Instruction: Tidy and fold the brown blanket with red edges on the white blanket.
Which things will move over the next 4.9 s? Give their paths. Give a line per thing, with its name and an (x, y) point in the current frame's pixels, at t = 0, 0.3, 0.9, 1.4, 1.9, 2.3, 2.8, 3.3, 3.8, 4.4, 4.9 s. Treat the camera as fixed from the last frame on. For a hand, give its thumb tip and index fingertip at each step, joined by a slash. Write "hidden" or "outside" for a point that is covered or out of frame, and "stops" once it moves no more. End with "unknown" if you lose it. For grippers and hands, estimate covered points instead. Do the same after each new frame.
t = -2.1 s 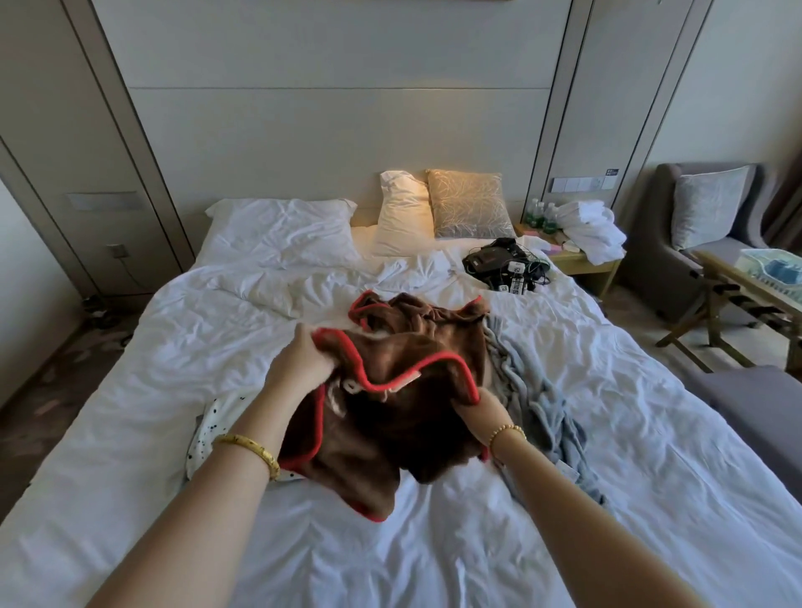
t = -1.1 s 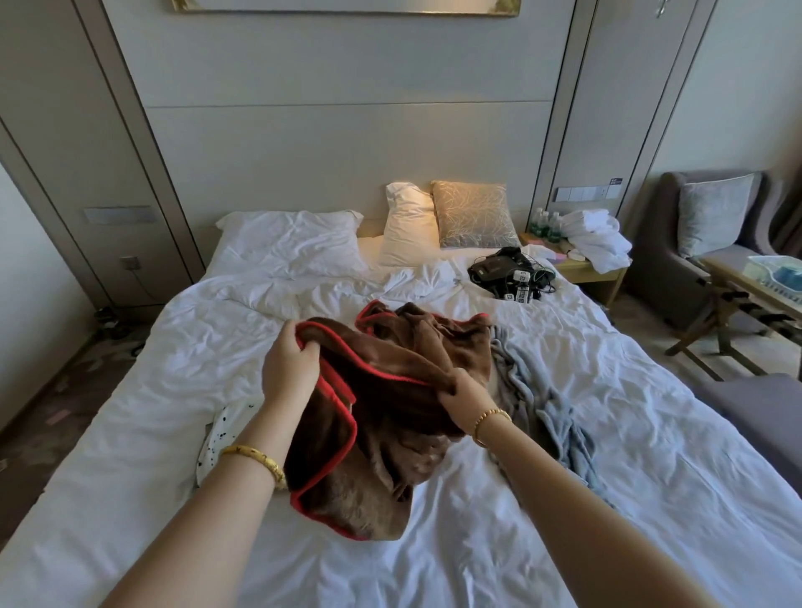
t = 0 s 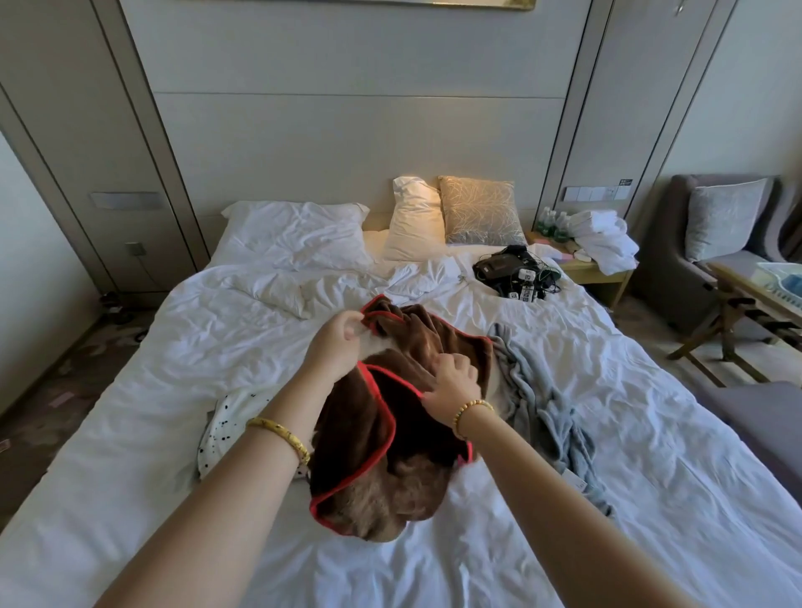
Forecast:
brown blanket with red edges: (395, 414) (418, 414) (434, 372) (432, 402) (454, 390) (447, 416) (475, 394) (467, 485) (549, 506) (608, 549) (622, 545)
left hand: (355, 332)/(364, 317) (387, 283)/(394, 280) (369, 328)/(375, 327) (439, 295)/(437, 291) (395, 377)/(397, 388) (451, 313)/(447, 318) (430, 374)/(427, 383) (485, 433)/(490, 441) (522, 524)/(510, 525) (521, 535)/(565, 521) (571, 493)/(559, 493)
right hand: (423, 393)/(434, 365) (381, 359)/(381, 356) (481, 283)/(479, 292) (436, 329)/(423, 308) (464, 287)/(468, 269) (443, 338)/(435, 314) (497, 289)/(475, 271) (466, 457)/(470, 397) (620, 457)/(582, 428) (646, 508)/(651, 524) (629, 511)/(621, 477)

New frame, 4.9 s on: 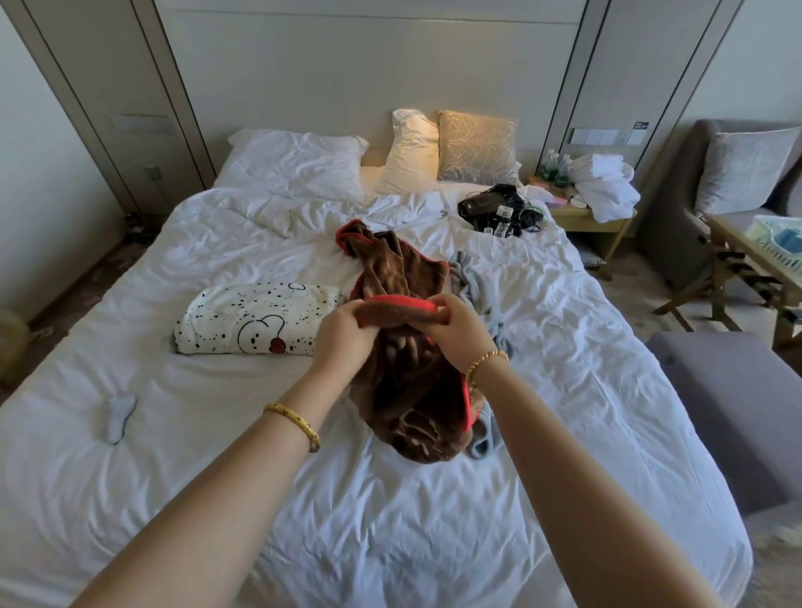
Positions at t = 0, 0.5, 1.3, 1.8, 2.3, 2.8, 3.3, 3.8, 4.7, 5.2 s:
brown blanket with red edges: (407, 349) (399, 352) (395, 328) (401, 343) (408, 335) (401, 343) (395, 327) (373, 318) (379, 110) (370, 209)
left hand: (375, 310)/(373, 314) (362, 295)/(375, 291) (352, 263)/(363, 282) (378, 323)/(392, 305) (416, 379)/(401, 360) (377, 297)/(385, 299) (393, 360)/(391, 338) (329, 293)/(335, 302) outside unknown
right hand: (407, 320)/(420, 306) (443, 369)/(443, 362) (416, 301)/(415, 316) (433, 334)/(422, 326) (442, 290)/(435, 275) (390, 374)/(394, 349) (411, 290)/(408, 286) (389, 338)/(403, 332) outside unknown

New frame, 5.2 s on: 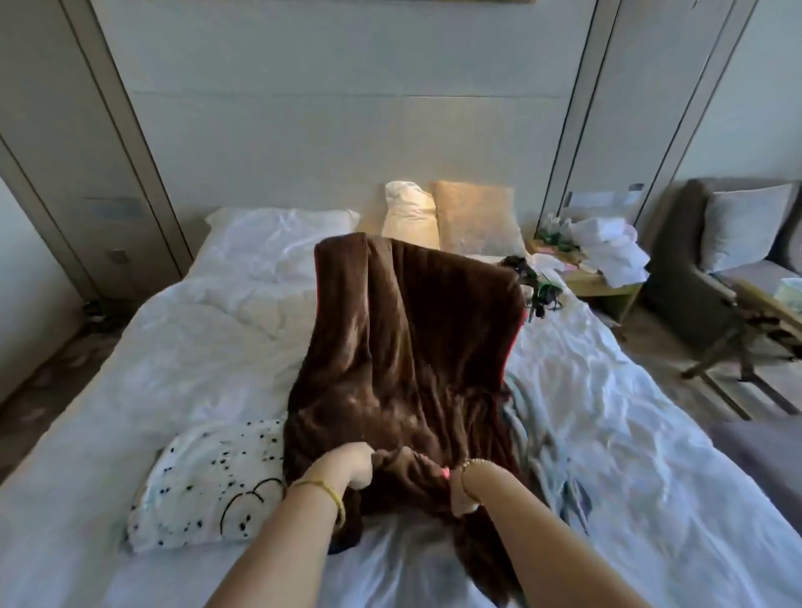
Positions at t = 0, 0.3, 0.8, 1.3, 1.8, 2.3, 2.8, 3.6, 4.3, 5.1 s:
brown blanket with red edges: (413, 360) (404, 413) (406, 274) (417, 462) outside outside outside outside outside outside

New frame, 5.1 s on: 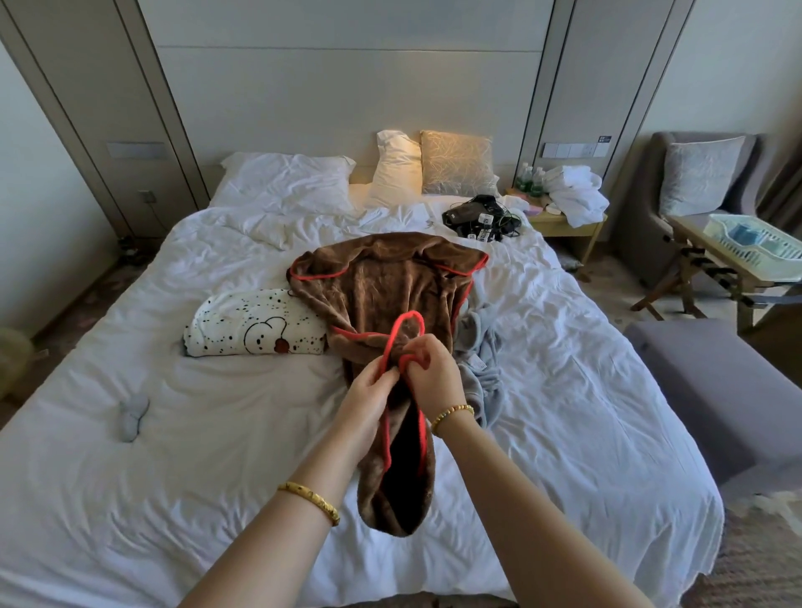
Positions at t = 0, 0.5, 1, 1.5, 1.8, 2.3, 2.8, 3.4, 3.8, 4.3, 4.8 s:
brown blanket with red edges: (391, 326) (391, 334) (396, 339) (396, 343) (392, 341) (389, 337) (384, 331) (362, 296) (340, 284) (311, 257) (318, 259)
left hand: (401, 368)/(414, 354) (385, 386)/(392, 369) (417, 362)/(413, 380) (367, 366)/(383, 361) (386, 359)/(390, 349) (383, 360)/(401, 366) (378, 352)/(395, 349) (361, 239)/(372, 231) (282, 207)/(287, 207) (340, 273)/(354, 266) (313, 219)/(318, 217)
right hand: (407, 365)/(397, 355) (430, 361)/(433, 381) (416, 376)/(398, 372) (432, 351)/(423, 364) (409, 352)/(400, 342) (395, 356)/(384, 353) (388, 363)/(378, 334) (389, 296)/(384, 298) (419, 343)/(417, 341) (355, 248)/(340, 241) (399, 306)/(386, 306)

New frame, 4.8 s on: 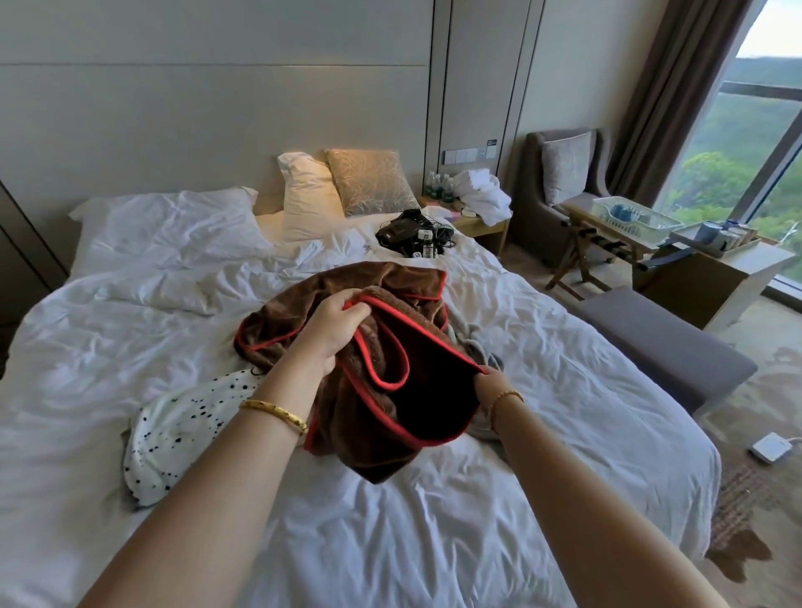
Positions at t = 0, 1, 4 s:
brown blanket with red edges: (370, 351) (484, 421) (428, 532)
left hand: (366, 305)/(381, 304) (408, 548)/(413, 553) outside
right hand: (472, 378)/(455, 382) (662, 447)/(642, 447) (587, 562)/(558, 540)

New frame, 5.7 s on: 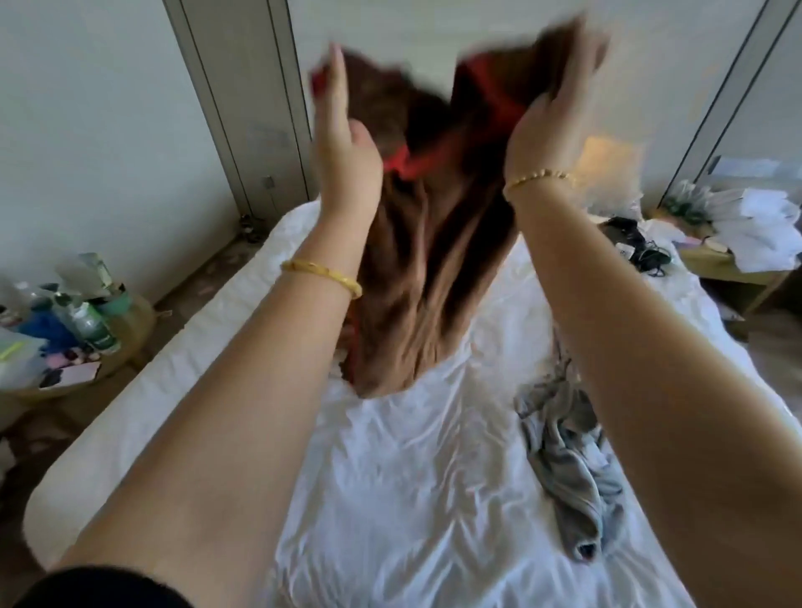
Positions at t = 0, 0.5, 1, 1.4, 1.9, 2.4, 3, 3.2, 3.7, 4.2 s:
brown blanket with red edges: hidden hidden (450, 533) (460, 440) (479, 530) (494, 602) (447, 467) (443, 455) (440, 442) (453, 351)

